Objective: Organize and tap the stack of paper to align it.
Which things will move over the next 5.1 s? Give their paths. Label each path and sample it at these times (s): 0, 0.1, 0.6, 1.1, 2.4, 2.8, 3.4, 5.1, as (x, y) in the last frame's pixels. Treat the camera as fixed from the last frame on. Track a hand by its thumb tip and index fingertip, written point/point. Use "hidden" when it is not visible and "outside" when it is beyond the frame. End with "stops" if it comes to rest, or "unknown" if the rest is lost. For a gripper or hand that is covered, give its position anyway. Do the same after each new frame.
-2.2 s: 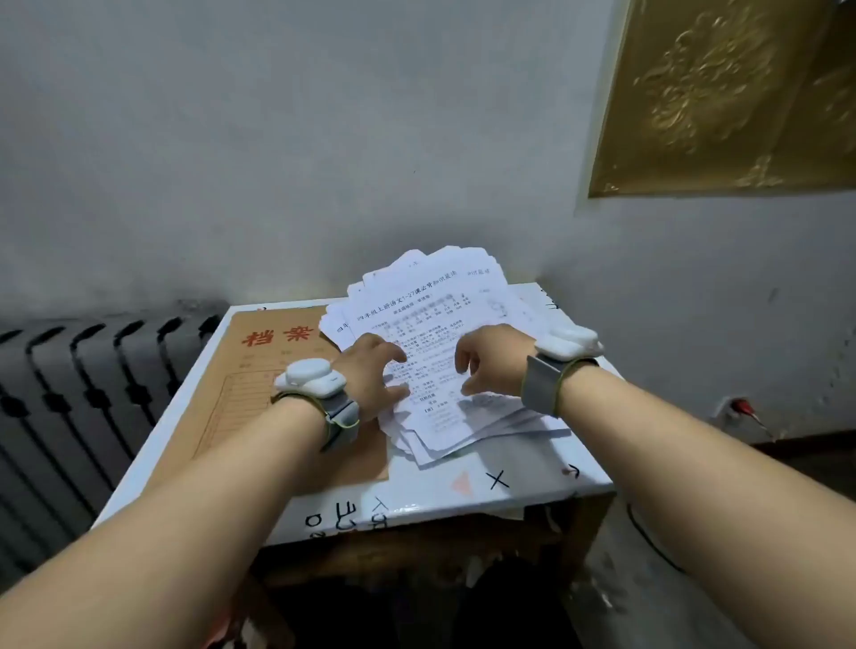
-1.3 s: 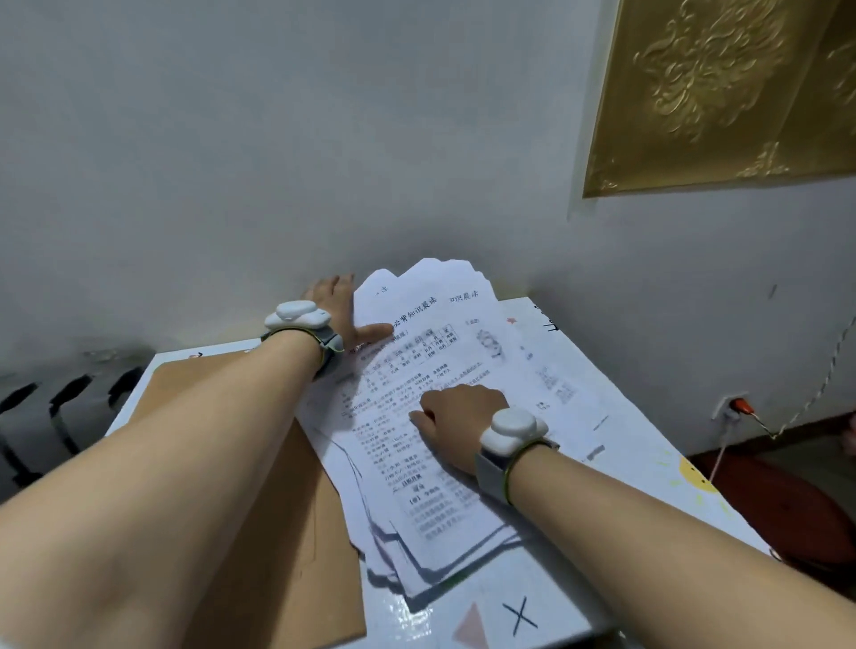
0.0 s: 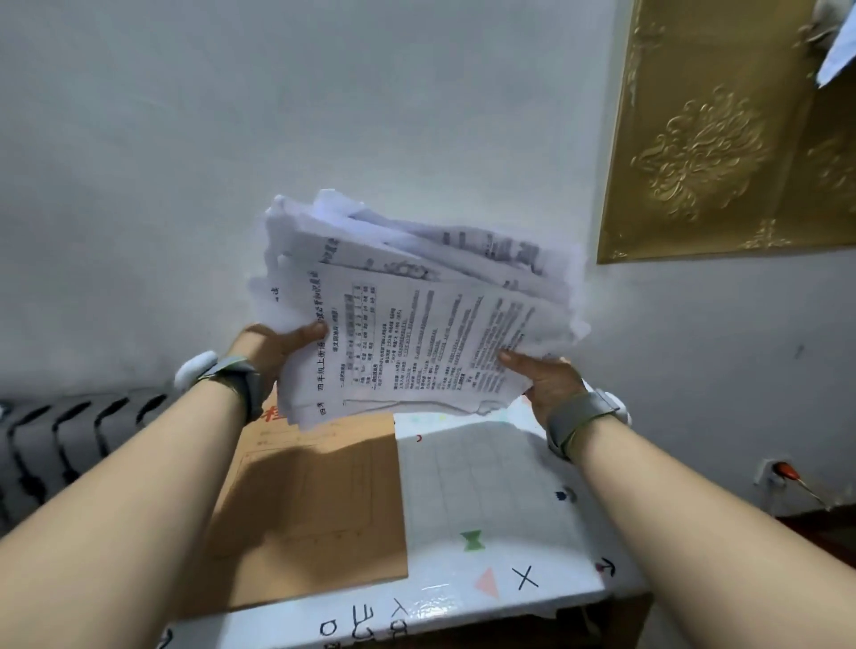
stack of printed white papers: (421, 318) (408, 313) (400, 355) (394, 347) (407, 346) (429, 299) (439, 330) (477, 341)
left hand: (331, 324)/(323, 327) (326, 318)/(312, 326) (318, 360)/(301, 355) (311, 339)/(289, 327) (331, 354)/(302, 347) (342, 344)/(288, 342) (397, 341)/(392, 332) (430, 358)/(423, 354)
right hand: (490, 359)/(498, 342) (492, 341)/(502, 328) (482, 363)/(493, 353) (485, 344)/(490, 338) (479, 357)/(487, 340) (484, 346)/(493, 336) (482, 350)/(489, 327) (510, 366)/(517, 346)

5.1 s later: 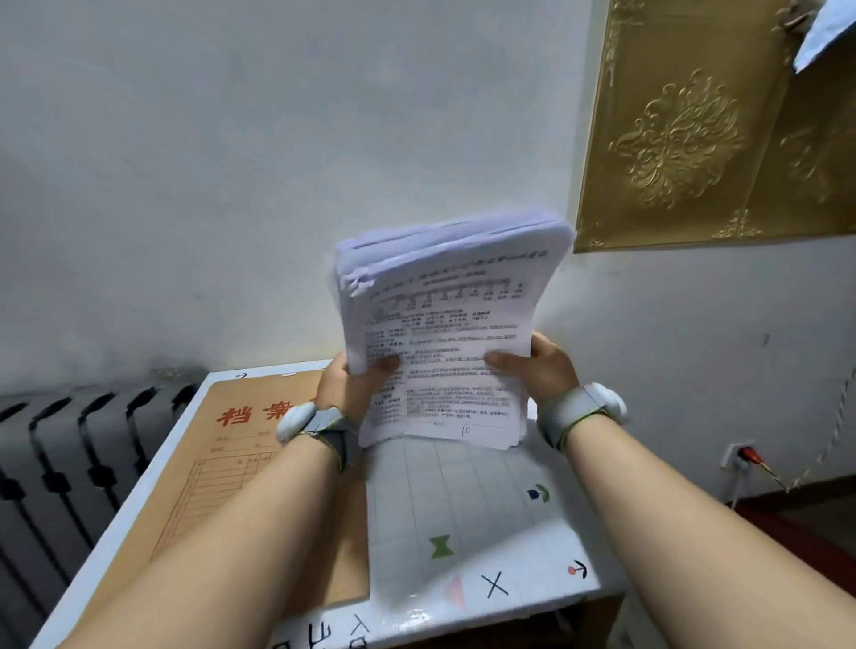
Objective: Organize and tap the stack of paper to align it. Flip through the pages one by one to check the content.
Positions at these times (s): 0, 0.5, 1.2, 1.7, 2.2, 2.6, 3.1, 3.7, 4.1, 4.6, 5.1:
stack of printed white papers: (448, 335) (476, 402) (448, 317) (451, 296) (451, 306) (447, 326) (450, 334) (447, 327) (447, 361) (425, 403) (422, 407)
left hand: (398, 353)/(390, 349) (385, 363)/(384, 368) (413, 373)/(406, 352) (424, 340)/(414, 326) (416, 308)/(410, 302) (422, 268)/(377, 233) (498, 262)/(484, 176) (414, 309)/(405, 299) (383, 342)/(390, 347) (401, 418)/(381, 367) (450, 482)/(445, 458)

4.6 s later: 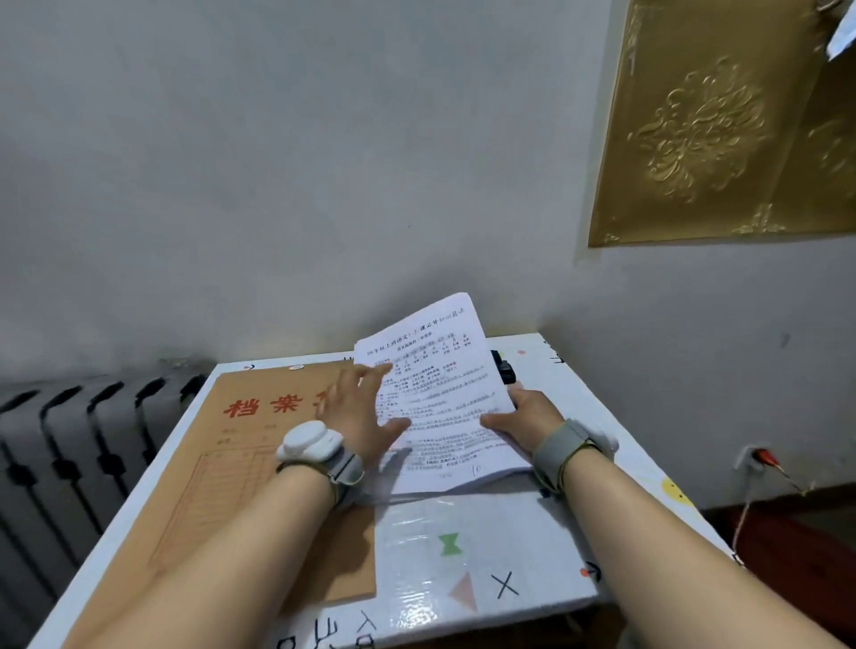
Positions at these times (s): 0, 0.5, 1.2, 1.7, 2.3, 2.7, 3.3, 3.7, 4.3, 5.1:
stack of printed white papers: (433, 401) (431, 406) (430, 408) (431, 410) (427, 407) (422, 405) (421, 403) (421, 405) (447, 459) (432, 417)
printed sheet with cartoon picture: hidden hidden hidden hidden hidden hidden (550, 252) (533, 241) (410, 369) (420, 388)
left hand: (409, 417)/(389, 364) (459, 483)/(454, 459) (457, 499)/(458, 452) (445, 458)/(439, 453) (434, 439)/(453, 436) (444, 472)/(460, 440) (444, 467)/(460, 452) (444, 470)/(463, 456) (443, 469)/(468, 458) (447, 466)/(453, 438)
right hand: (481, 421)/(483, 411) (515, 391)/(514, 392) (497, 425)/(498, 425) (507, 416)/(505, 417) (502, 413)/(501, 411) (502, 433)/(476, 414) (599, 333)/(596, 299) (557, 332)/(564, 299) (480, 382)/(463, 381) (516, 409)/(509, 409)

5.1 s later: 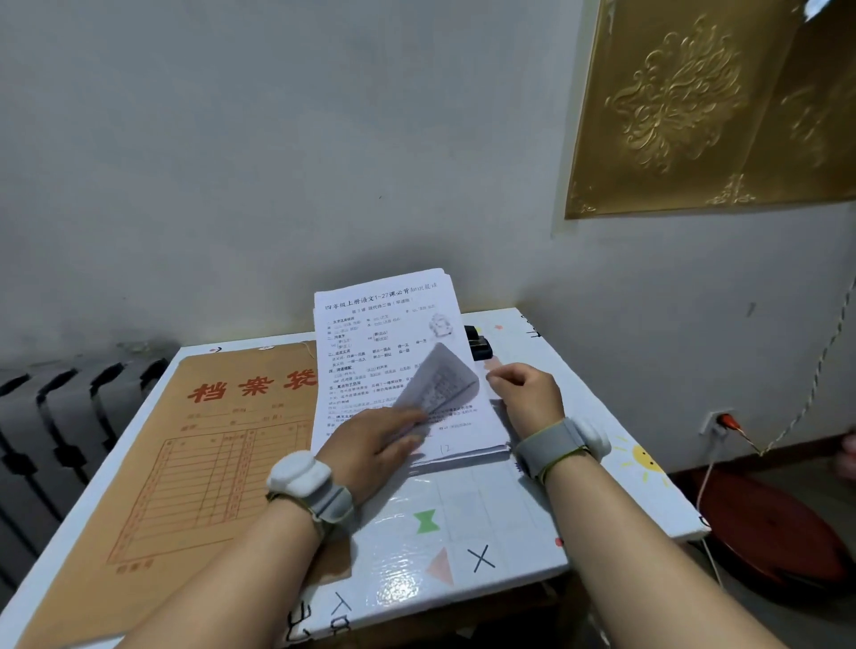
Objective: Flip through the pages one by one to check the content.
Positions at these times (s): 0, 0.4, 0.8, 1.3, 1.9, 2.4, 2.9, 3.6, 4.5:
left hand: (424, 439)/(430, 412) (431, 455)/(431, 416) (431, 464)/(428, 414) (427, 469)/(430, 411) (386, 412)/(379, 415) (390, 413)/(384, 414) (397, 424)/(399, 420) (431, 462)/(430, 433) (418, 435)/(412, 436)
right hand: (493, 381)/(486, 380) (491, 377)/(489, 377) (492, 394)/(484, 384) (457, 441)/(449, 426) (458, 450)/(448, 421) (458, 433)/(455, 428) (458, 419)/(464, 416) (459, 427)/(461, 425) (473, 399)/(473, 366)

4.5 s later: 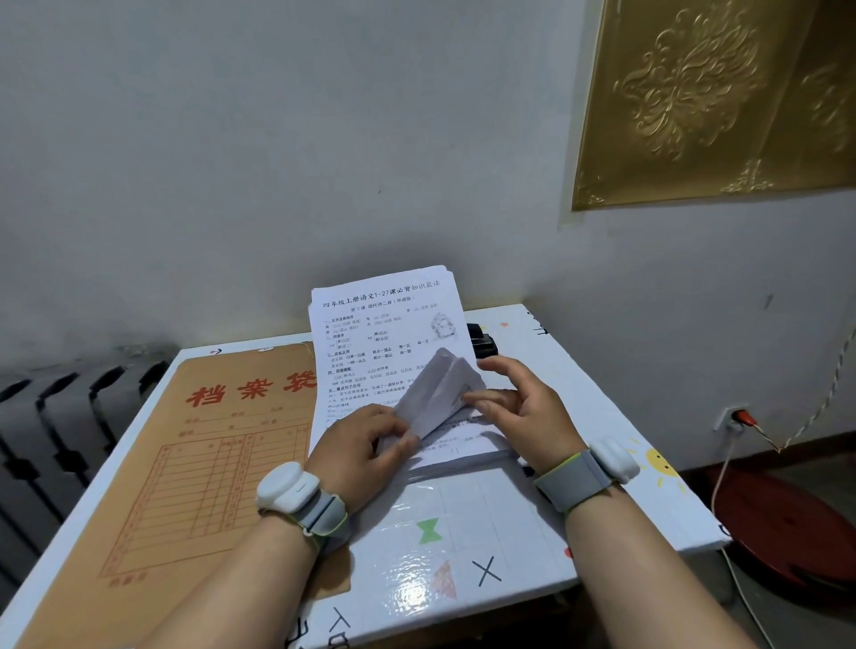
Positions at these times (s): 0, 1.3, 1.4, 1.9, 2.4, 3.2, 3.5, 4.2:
printed sheet with cartoon picture: (392, 361) (395, 362) (396, 361) (378, 361) (379, 350) (356, 353) (323, 384) (374, 362)
printed sheet with dense text: hidden hidden hidden hidden (559, 196) (490, 262) (472, 278) hidden
left hand: (420, 440)/(413, 440) (419, 427)/(425, 418) (408, 427)/(420, 404) (398, 437)/(429, 418) (411, 447)/(439, 437) (386, 407)/(360, 426) (309, 385)/(314, 380) (428, 436)/(419, 405)
right hand: (477, 401)/(477, 366) (484, 371)/(488, 382) (490, 365)/(491, 387) (457, 404)/(441, 394) (577, 297)/(575, 261) (506, 339)/(516, 308) (497, 347)/(500, 314) (441, 384)/(425, 357)

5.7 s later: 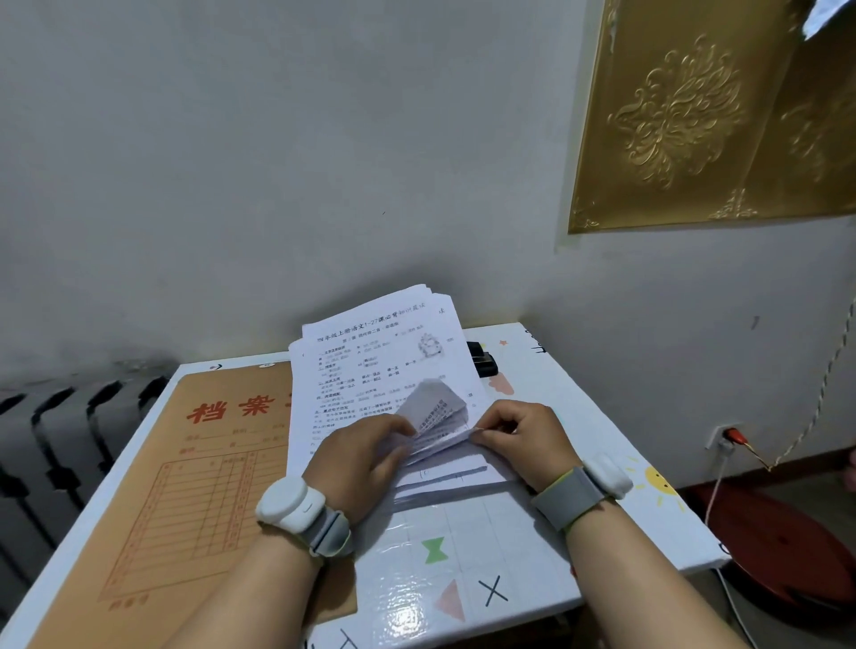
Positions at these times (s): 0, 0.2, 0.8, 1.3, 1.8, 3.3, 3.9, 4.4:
printed sheet with cartoon picture: (381, 384) (381, 383) (381, 383) (384, 383) (384, 383) (412, 383) stops
left hand: (406, 445)/(415, 428) (425, 462)/(418, 425) (389, 431)/(390, 429) (402, 442)/(426, 425) (433, 483)/(430, 428) (454, 482)/(440, 462) (419, 441)/(429, 417) (415, 446)/(435, 416)
right hand: (472, 435)/(477, 436) (473, 436)/(479, 432) (474, 451)/(472, 441) (496, 428)/(489, 416) (513, 443)/(486, 435) (504, 430)/(485, 411) (517, 433)/(498, 434) (522, 425)/(508, 399)

